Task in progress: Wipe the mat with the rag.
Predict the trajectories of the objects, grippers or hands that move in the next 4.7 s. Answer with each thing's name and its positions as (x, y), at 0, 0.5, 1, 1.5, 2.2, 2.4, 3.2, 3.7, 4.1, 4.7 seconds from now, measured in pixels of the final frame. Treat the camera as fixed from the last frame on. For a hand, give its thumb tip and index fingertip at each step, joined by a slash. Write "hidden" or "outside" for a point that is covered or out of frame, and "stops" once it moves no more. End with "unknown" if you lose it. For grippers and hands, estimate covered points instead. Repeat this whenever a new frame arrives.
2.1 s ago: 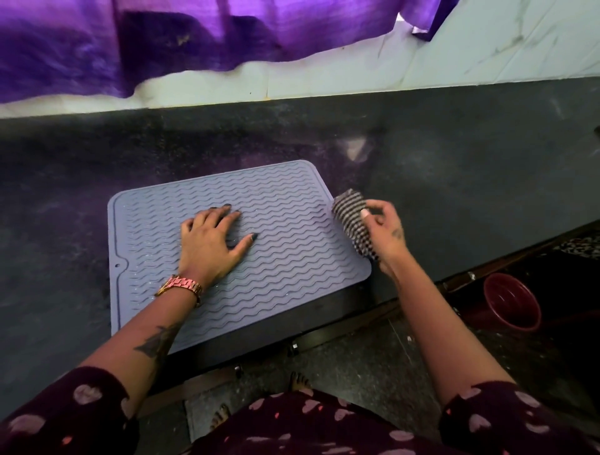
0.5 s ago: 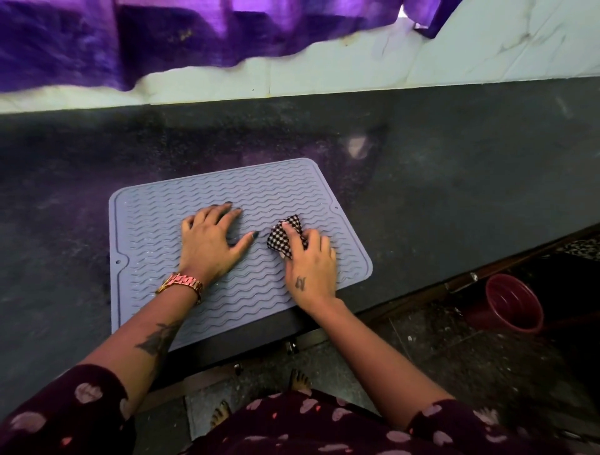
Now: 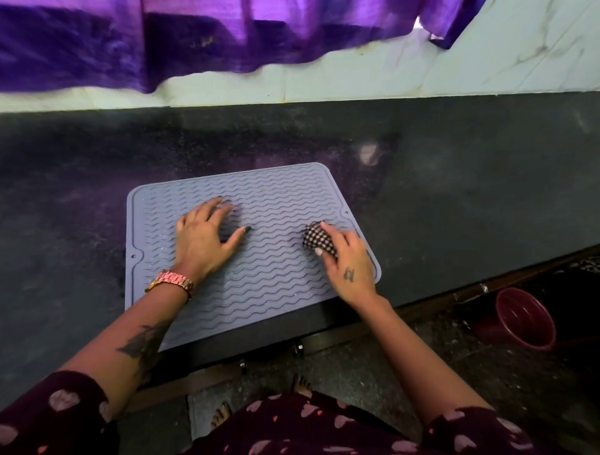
black and white checkered rag: (320, 239) (330, 208) (316, 198) (313, 181) (296, 174) (290, 169) (242, 184) (211, 182) (175, 187) (141, 215)
left hand: (247, 225)/(230, 205) (210, 227)/(186, 205) (210, 225)/(184, 202) (208, 224)/(183, 202) (204, 224)/(181, 201) (204, 225)/(182, 202) (143, 224)/(133, 205) (142, 222)/(129, 207) (135, 220)/(127, 206) (118, 215)/(112, 199)
right hand: (320, 247)/(324, 220) (331, 217)/(339, 192) (314, 206)/(327, 183) (312, 193)/(322, 172) (292, 189)/(299, 163) (288, 180)/(299, 154) (227, 184)/(247, 166) (200, 188)/(210, 172) (162, 193)/(170, 177) (145, 234)/(131, 217)

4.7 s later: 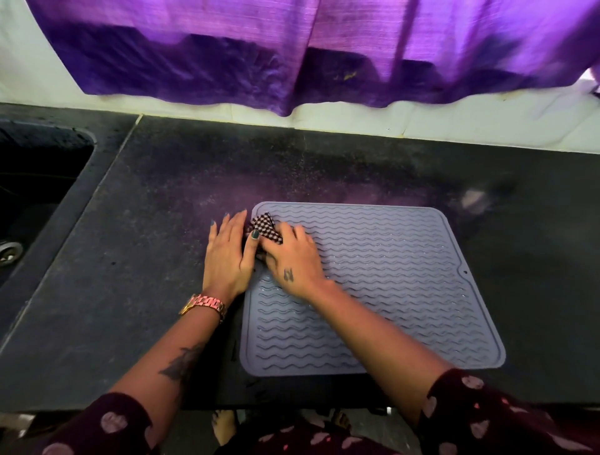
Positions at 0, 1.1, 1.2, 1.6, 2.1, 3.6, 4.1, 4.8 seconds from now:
black and white checkered rag: (265, 232) (272, 300) (272, 299) (269, 320) (284, 341) (326, 265) (328, 232) (334, 213)
left hand: (254, 232)/(244, 212) (263, 239)/(248, 220) (265, 240)/(249, 220) (271, 246)/(251, 223) (271, 247)/(251, 225) (276, 249)/(255, 223) (293, 244)/(275, 213) (293, 241)/(274, 214)
right hand: (266, 251)/(257, 232) (280, 314)/(259, 301) (279, 317)/(260, 304) (281, 340)/(259, 326) (305, 354)/(278, 347) (351, 267)/(326, 247) (353, 243)/(328, 217) (348, 220)/(331, 194)

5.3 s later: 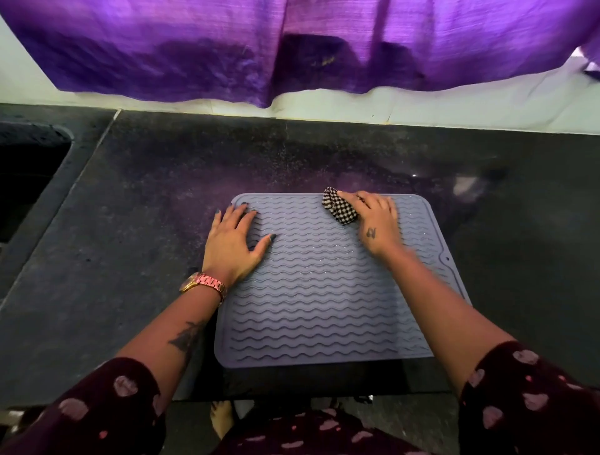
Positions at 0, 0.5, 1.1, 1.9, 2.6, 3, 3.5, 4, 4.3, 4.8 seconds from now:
black and white checkered rag: (340, 205) (341, 234) (343, 287) (356, 334) (401, 326) (394, 288) (383, 252) (383, 216) (380, 212) (389, 204)
left hand: (270, 233)/(253, 207) (271, 233)/(253, 209) (269, 235)/(258, 212) (288, 238)/(257, 213) stops
right hand: (362, 216)/(344, 191) (368, 242)/(340, 215) (373, 296)/(343, 266) (383, 340)/(352, 316) (430, 339)/(397, 307) (423, 302)/(393, 271) (412, 258)/(381, 235) (411, 224)/(382, 201) (407, 216)/(378, 195) (416, 216)/(389, 192)

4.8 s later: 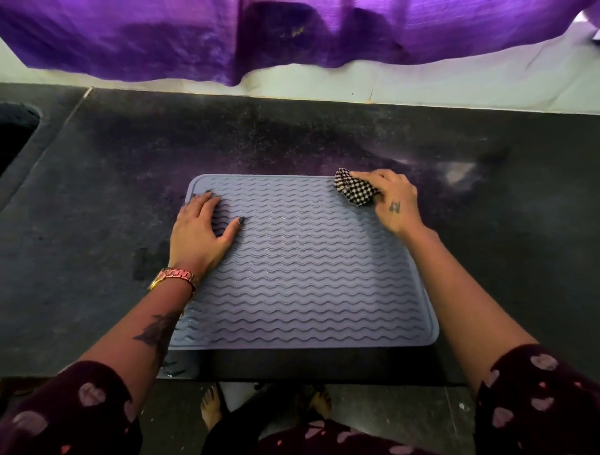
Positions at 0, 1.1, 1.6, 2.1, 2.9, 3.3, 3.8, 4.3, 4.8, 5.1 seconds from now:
black and white checkered rag: (355, 188) (377, 255) (375, 284) (358, 275) (282, 278) (241, 274) (174, 291) (166, 304) (199, 237) (198, 224)
left hand: (239, 218)/(217, 197) (232, 222)/(217, 196) (189, 237)/(201, 214) (188, 241)/(192, 220) (188, 239)/(188, 221) (188, 238)/(186, 218) (167, 229)/(178, 214) (158, 224)/(176, 213) (164, 224)/(176, 210) (167, 225)/(176, 209)
right hand: (384, 200)/(355, 174) (402, 279)/(383, 242) (386, 317)/(383, 277) (351, 291)/(368, 254) (266, 273)/(292, 244) (225, 274)/(247, 245) (164, 312)/(170, 275) (173, 327)/(151, 304) (228, 244)/(186, 232) (226, 224)/(184, 215)

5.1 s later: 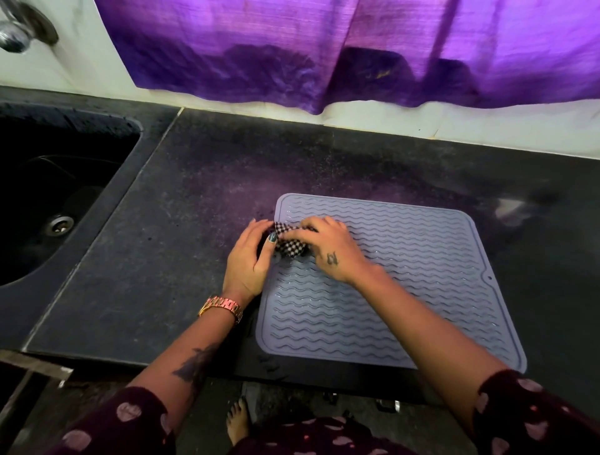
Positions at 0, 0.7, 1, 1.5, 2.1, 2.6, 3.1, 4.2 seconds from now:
black and white checkered rag: (292, 238) (292, 206) (312, 200) (341, 205) (348, 242) (348, 263) (350, 292) (396, 328)
left hand: (270, 237)/(272, 223) (294, 247)/(273, 217) (294, 246)/(273, 218) (279, 252)/(271, 224) (276, 251)/(271, 228) (277, 251)/(271, 228) (277, 252)/(270, 231) (282, 255)/(270, 232)
right hand: (317, 240)/(282, 229) (317, 221)/(283, 197) (340, 222)/(306, 193) (366, 221)/(337, 197) (370, 260)/(344, 231) (369, 280)/(340, 253) (379, 306)/(346, 285) (425, 345)/(396, 318)

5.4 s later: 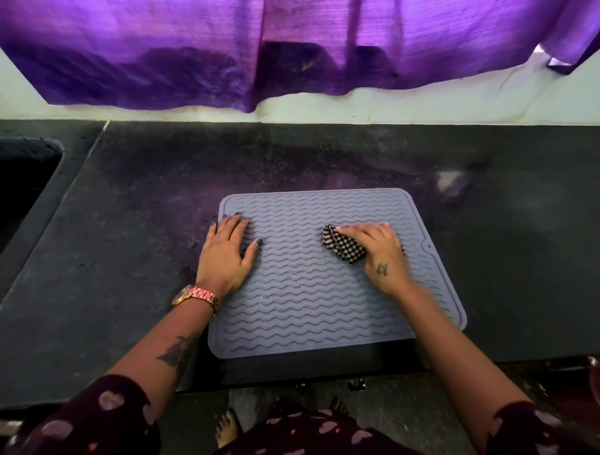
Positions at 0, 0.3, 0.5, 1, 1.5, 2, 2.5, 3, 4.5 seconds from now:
black and white checkered rag: (344, 243) (343, 227) (338, 223) (334, 205) (359, 194) (375, 200) (379, 218) (377, 242) (387, 295)
left hand: (257, 239)/(246, 216) (258, 240)/(245, 217) (258, 240)/(244, 216) (259, 239)/(244, 215) (260, 240)/(244, 215) (260, 239)/(243, 214) (261, 240)/(243, 215) (260, 239)/(242, 216) (221, 247)/(201, 228)
right hand: (374, 252)/(342, 226) (368, 232)/(342, 210) (361, 233)/(333, 208) (359, 209)/(333, 187) (381, 204)/(357, 181) (395, 217)/(374, 190) (401, 232)/(377, 206) (406, 254)/(379, 229) (415, 321)/(393, 285)

